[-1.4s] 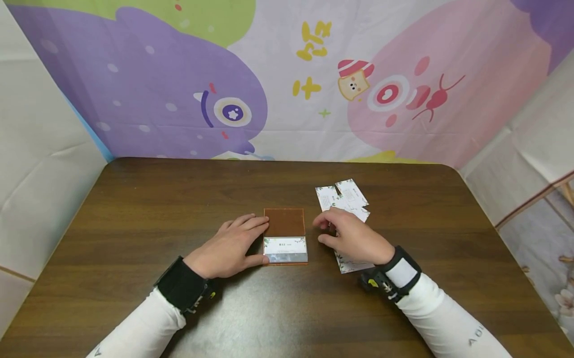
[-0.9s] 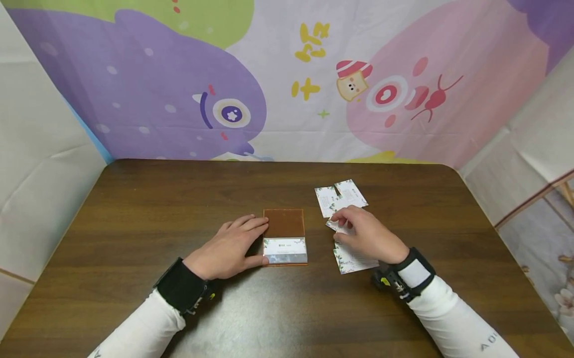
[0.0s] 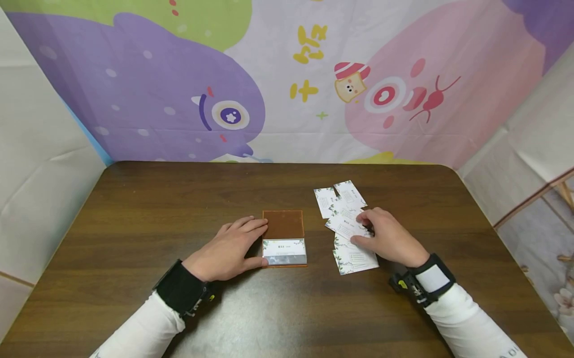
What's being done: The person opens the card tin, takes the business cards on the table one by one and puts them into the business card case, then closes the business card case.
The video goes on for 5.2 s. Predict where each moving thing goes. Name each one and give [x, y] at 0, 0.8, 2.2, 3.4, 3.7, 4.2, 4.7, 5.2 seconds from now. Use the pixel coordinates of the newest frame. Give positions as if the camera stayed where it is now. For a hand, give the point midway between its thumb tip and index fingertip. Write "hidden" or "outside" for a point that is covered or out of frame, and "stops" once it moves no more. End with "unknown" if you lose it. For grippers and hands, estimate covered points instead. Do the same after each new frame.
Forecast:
white business card with leaf print: [346, 227] [345, 228] [318, 220] [286, 232] [284, 236] [284, 243] [284, 247] [284, 249]
right hand: [348, 228] [351, 224] [328, 210] [295, 218] [292, 222] [293, 228] [293, 233] [292, 236]

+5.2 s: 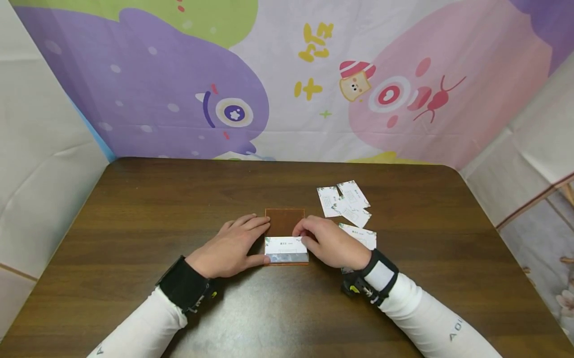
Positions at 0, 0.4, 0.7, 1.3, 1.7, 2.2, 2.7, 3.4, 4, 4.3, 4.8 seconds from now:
white business card with leaf print: [361, 237] [361, 237] [361, 237] [361, 237] [361, 237] [361, 237] [362, 239] [364, 240] [364, 239] [362, 241] [350, 233]
right hand: [295, 234] [294, 236] [294, 236] [303, 235] [318, 235] [337, 237] [354, 238] [360, 238] [363, 233] [363, 230] [355, 221]

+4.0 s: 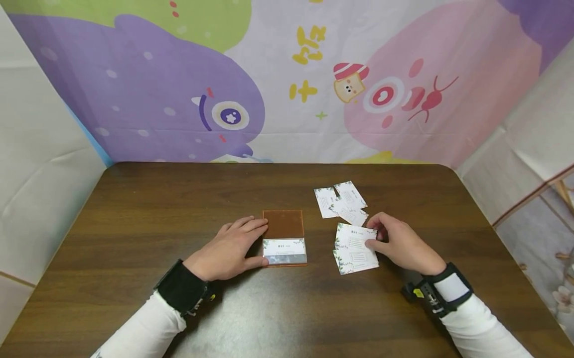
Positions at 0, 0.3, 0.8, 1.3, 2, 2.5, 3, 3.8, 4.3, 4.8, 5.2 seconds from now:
white business card with leaf print: [356, 238] [355, 239] [342, 232] [325, 225] [300, 225] [286, 229] [282, 236] [283, 245] stops
right hand: [360, 233] [360, 230] [352, 221] [335, 215] [311, 213] [298, 216] [293, 221] [294, 231] [294, 235] stops

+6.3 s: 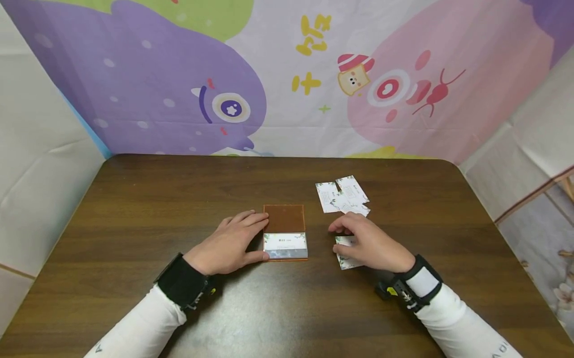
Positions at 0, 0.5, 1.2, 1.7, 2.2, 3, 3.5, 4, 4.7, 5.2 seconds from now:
white business card with leaf print: [346, 249] [355, 249] [357, 249] [358, 248] [358, 247] [338, 230] [318, 220] [297, 219] [285, 225] [285, 234]
right hand: [327, 237] [343, 240] [357, 244] [359, 242] [361, 233] [345, 218] [326, 210] [307, 208] [294, 212] [293, 219]

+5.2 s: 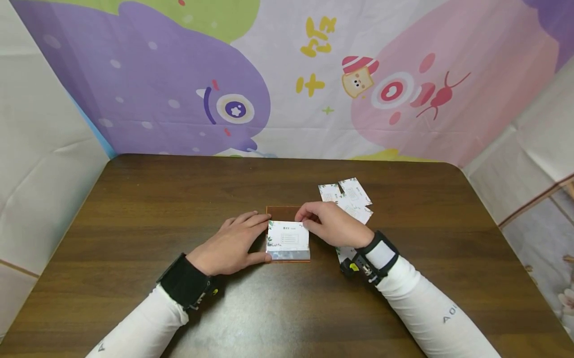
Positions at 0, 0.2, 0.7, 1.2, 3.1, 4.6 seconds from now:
white business card with leaf print: [345, 254] [345, 254] [345, 254] [345, 254] [345, 254] [361, 256]
right hand: [296, 220] [296, 221] [295, 226] [294, 230] [319, 237] [354, 251]

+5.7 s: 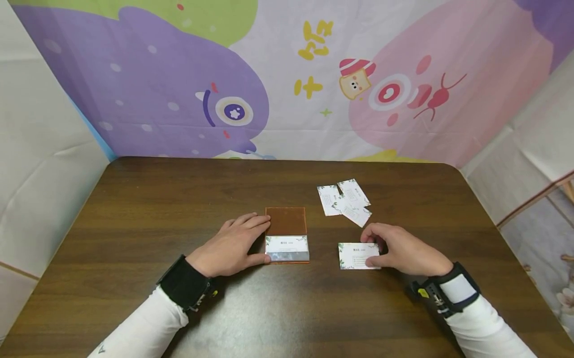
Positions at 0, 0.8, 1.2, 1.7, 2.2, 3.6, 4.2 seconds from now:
white business card with leaf print: [359, 256] [349, 248] [341, 241] [328, 233] [312, 228] [286, 234] [287, 241]
right hand: [358, 250] [352, 234] [344, 228] [333, 220] [318, 216] [293, 219] [293, 226]

